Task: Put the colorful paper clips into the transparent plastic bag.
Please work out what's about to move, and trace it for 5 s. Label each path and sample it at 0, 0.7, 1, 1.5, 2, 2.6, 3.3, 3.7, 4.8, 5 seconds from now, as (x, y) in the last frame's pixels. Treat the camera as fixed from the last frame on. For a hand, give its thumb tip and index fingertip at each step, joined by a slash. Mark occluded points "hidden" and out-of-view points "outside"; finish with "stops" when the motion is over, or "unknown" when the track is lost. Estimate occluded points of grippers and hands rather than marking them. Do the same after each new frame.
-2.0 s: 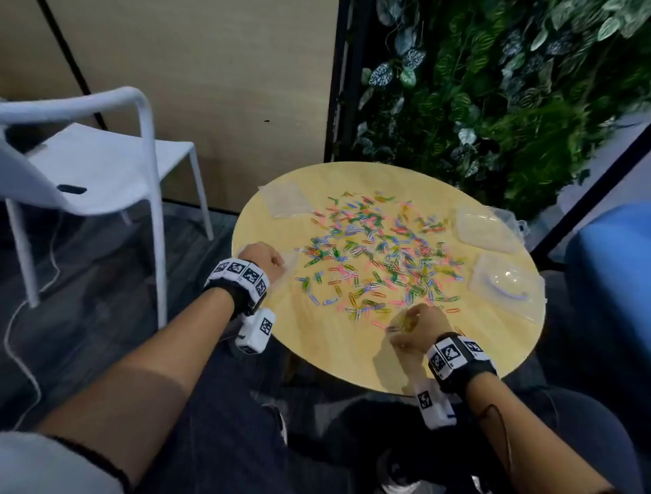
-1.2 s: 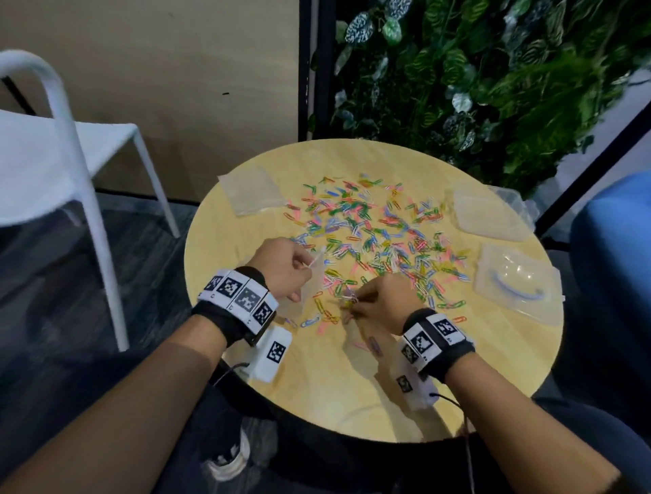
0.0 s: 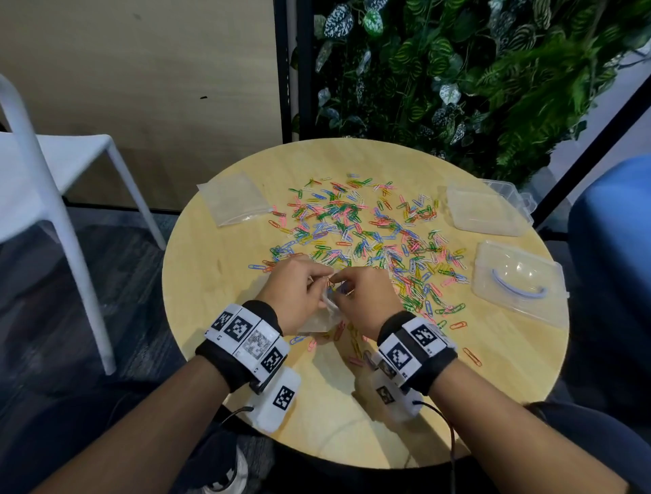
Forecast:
transparent plastic bag: (323, 314) (320, 290) (318, 290) (321, 304) (328, 302) (333, 314) (335, 293) (331, 300) (330, 313) (334, 312)
small bunch of colorful paper clips: hidden hidden hidden (373, 304) (397, 273) (346, 283) hidden hidden hidden hidden
small bunch of colorful paper clips: hidden hidden hidden hidden hidden hidden hidden (420, 290) (341, 284) (345, 281)
left hand: (321, 276)/(332, 269) (311, 267)/(323, 260) (310, 268)/(322, 263) (314, 279)/(325, 272) (322, 278)/(333, 271) (335, 271)/(347, 265) (329, 269)/(341, 262) (326, 277)/(337, 270) (327, 274)/(336, 274) (335, 273)/(342, 272)
right hand: (339, 290)/(330, 282) (437, 308)/(441, 293) (416, 354)/(434, 335) (391, 304)/(380, 304) (398, 269)/(396, 272) (353, 295)/(347, 302) (453, 326)/(472, 292) (404, 308)/(417, 285) (350, 287)/(342, 280) (344, 296)/(340, 283)

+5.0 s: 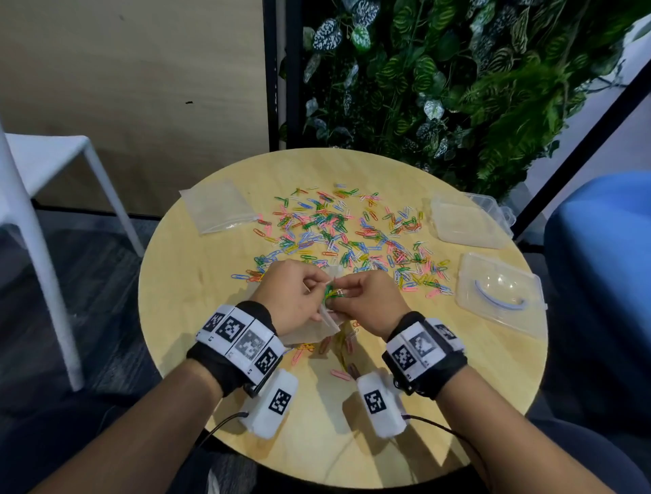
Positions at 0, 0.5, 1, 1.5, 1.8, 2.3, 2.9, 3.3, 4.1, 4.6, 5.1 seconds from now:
transparent plastic bag: (319, 324) (328, 316) (316, 289) (217, 271) (167, 286) (217, 287) (245, 303) (242, 305) (199, 274) (207, 279) (228, 292)
left hand: (321, 284)/(328, 283) (324, 283)/(334, 282) (309, 266)/(318, 262) (183, 242)/(195, 234) (149, 258)/(164, 253) (205, 265)/(218, 264) (235, 281)/(247, 276) (232, 277)/(242, 273) (180, 257)/(197, 250) (192, 258)/(209, 255) (215, 271)/(232, 268)
right hand: (330, 307)/(326, 294) (338, 296)/(331, 304) (367, 281)/(360, 275) (411, 367)/(419, 359) (318, 382)/(348, 371) (315, 328)/(310, 321) (306, 262)/(300, 264) (253, 288)/(248, 288) (272, 400)/(255, 368) (322, 322)/(313, 321) (330, 276)/(335, 277)

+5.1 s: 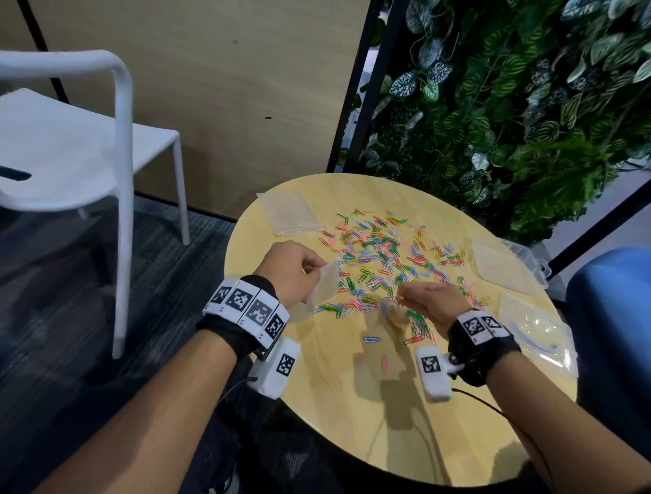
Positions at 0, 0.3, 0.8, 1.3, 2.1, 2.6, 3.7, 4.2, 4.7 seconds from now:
transparent plastic bag: (321, 288) (328, 287) (314, 296) (272, 262) (284, 262) (309, 274) (308, 290) (296, 264) (303, 265)
left hand: (315, 268)/(326, 269) (319, 267)/(329, 269) (313, 260)/(321, 259) (253, 238)/(267, 235) (271, 238)/(285, 238) (298, 254)/(311, 255) (301, 254)/(313, 255) (278, 243)/(286, 238) (287, 248)/(294, 248)
right hand: (401, 290)/(402, 293) (359, 258)/(354, 255) (335, 276)/(325, 267) (337, 234)/(323, 237) (331, 296)/(321, 298) (376, 250)/(373, 250) (330, 278)/(316, 285) (355, 237)/(338, 223) (347, 333)/(334, 301)

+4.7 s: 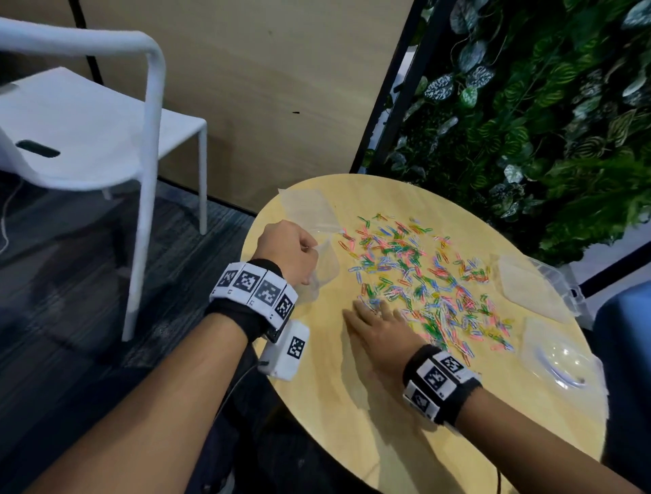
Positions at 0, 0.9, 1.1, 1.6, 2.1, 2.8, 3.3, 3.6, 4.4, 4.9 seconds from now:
transparent plastic bag: (321, 269) (379, 321) (380, 324) (364, 299) (351, 292) (378, 327) (385, 324) (380, 314) (362, 295) (384, 312)
left hand: (307, 250)/(314, 250) (384, 284)/(388, 283) (386, 288)/(393, 288) (359, 271)/(369, 269) (343, 265)/(356, 263) (376, 303)/(387, 302) (387, 290)/(396, 287) (380, 282)/(389, 278) (356, 268)/(366, 265) (383, 285)/(390, 284)
right hand: (360, 343)/(349, 308) (395, 309)/(390, 299) (401, 311)/(391, 310) (414, 299)/(395, 297) (389, 356)/(374, 327) (439, 308)/(435, 306) (400, 293)/(395, 297) (421, 300)/(398, 291) (438, 342)/(429, 337) (454, 306)/(453, 300)

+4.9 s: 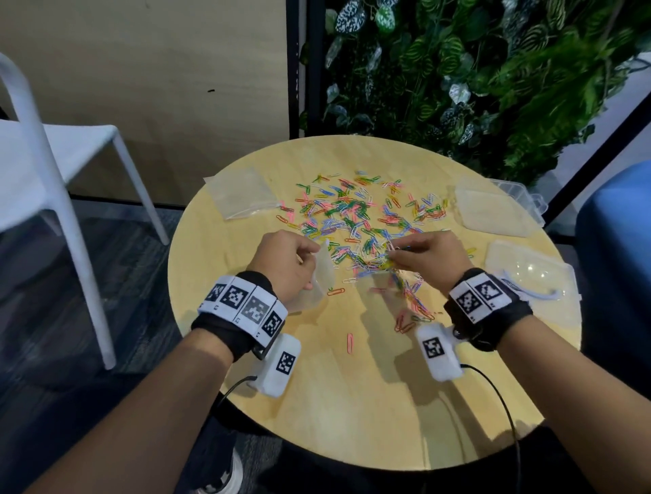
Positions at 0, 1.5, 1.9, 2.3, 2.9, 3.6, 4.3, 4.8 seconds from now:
transparent plastic bag: (316, 278) (307, 270) (292, 267) (304, 283) (316, 295) (241, 271) (234, 274) (269, 280)
small bunch of colorful paper clips: hidden hidden hidden hidden hidden hidden (317, 271) (338, 261)
left hand: (307, 251)/(318, 247) (293, 255)/(308, 241) (277, 248)/(292, 235) (287, 269)/(301, 267) (312, 266)/(319, 267) (220, 251)/(231, 254) (217, 248)/(232, 251) (257, 258)/(269, 262)
right hand: (391, 252)/(391, 246) (410, 339)/(429, 293) (362, 291)/(370, 288) (374, 274)/(377, 275) (343, 287)/(320, 287) (340, 320)/(357, 318) (320, 272)/(313, 272) (349, 262)/(348, 263)

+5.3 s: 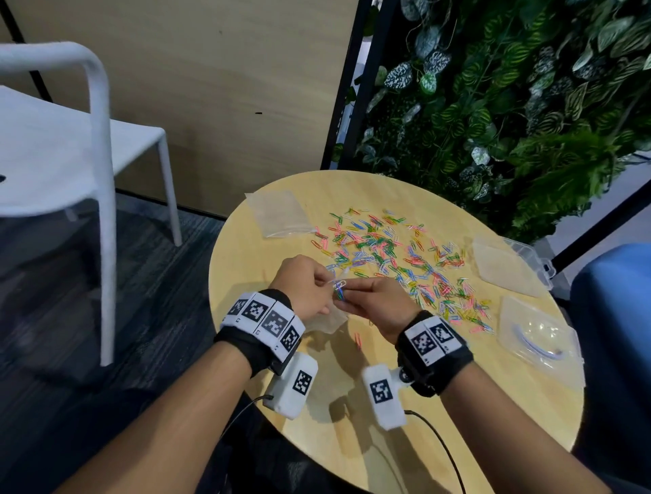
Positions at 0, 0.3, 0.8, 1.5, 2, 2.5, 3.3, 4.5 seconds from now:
transparent plastic bag: (330, 314) (317, 308) (302, 280) (310, 290) (323, 292) (329, 308) (325, 303) (338, 319)
left hand: (323, 283)/(333, 286) (315, 279)/(323, 279) (290, 261)/(297, 262) (300, 269)/(310, 271) (315, 277)/(323, 280) (326, 273)/(331, 279) (320, 268)/(330, 269) (343, 289)/(346, 297)
right hand: (344, 293)/(336, 288) (327, 301)/(326, 299) (318, 285)/(318, 274) (391, 319)/(391, 324) (418, 288)/(417, 285) (341, 279)/(338, 273) (340, 299)/(332, 285) (429, 300)/(424, 296)

